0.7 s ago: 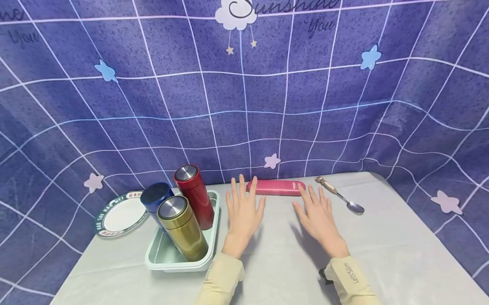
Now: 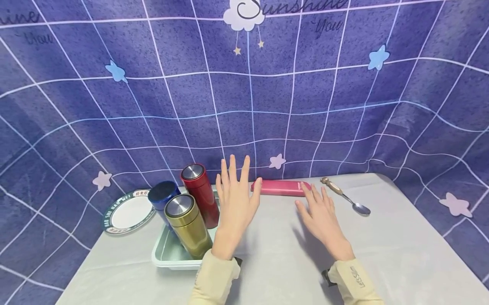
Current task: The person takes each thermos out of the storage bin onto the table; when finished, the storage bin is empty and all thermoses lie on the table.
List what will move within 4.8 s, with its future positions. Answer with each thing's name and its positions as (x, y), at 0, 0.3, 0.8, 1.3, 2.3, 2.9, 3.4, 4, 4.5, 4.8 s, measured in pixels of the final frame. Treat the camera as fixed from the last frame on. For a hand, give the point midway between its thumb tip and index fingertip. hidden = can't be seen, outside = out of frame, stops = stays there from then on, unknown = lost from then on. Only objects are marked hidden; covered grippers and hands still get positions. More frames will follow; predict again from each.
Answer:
left hand: (249, 167) (238, 161) (205, 156) (158, 165) (130, 203) (134, 224) (138, 235) (148, 248) stops

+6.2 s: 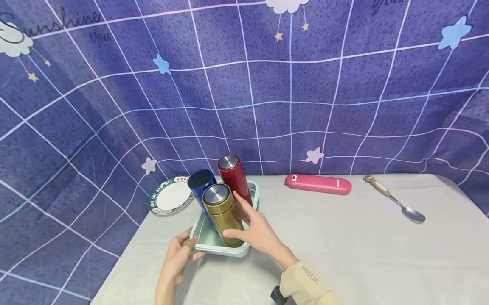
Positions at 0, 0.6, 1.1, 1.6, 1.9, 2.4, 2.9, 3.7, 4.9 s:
gold thermos: (224, 216) (224, 216) (222, 212) (224, 205) (235, 200) (268, 196) (305, 195) (360, 199) (350, 197)
right hand: (224, 211) (218, 214) (215, 207) (217, 200) (228, 196) (261, 191) (298, 191) (352, 193) (380, 148)

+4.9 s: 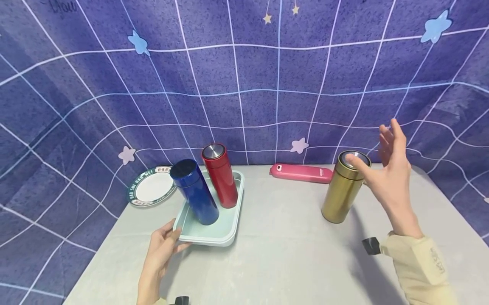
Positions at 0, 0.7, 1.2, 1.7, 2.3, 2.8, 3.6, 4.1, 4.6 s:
red thermos: (222, 176) (222, 176) (222, 176) (222, 176) (222, 176) (221, 175) (227, 163) (246, 156) (276, 164)
right hand: (364, 140) (313, 136) (268, 158) (245, 167) (223, 170) (214, 170) (217, 161) (234, 155) (262, 159)

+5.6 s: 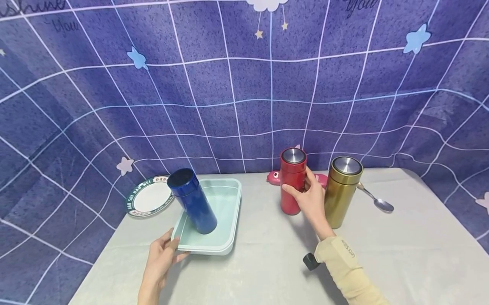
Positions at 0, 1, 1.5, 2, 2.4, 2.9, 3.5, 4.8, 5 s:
blue thermos: (193, 201) (193, 201) (193, 201) (193, 201) (193, 201) (192, 200) (195, 200) (244, 179) (255, 183)
right hand: (286, 173) (284, 142) (257, 139) (219, 161) (201, 177) (184, 190) (186, 191) (235, 175) (245, 177)

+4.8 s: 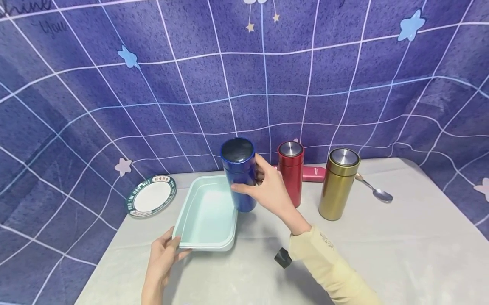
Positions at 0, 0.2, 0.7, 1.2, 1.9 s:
blue thermos: (241, 175) (252, 179) (260, 191) stops
right hand: (232, 172) (242, 174) (255, 183) (254, 185) (254, 173)

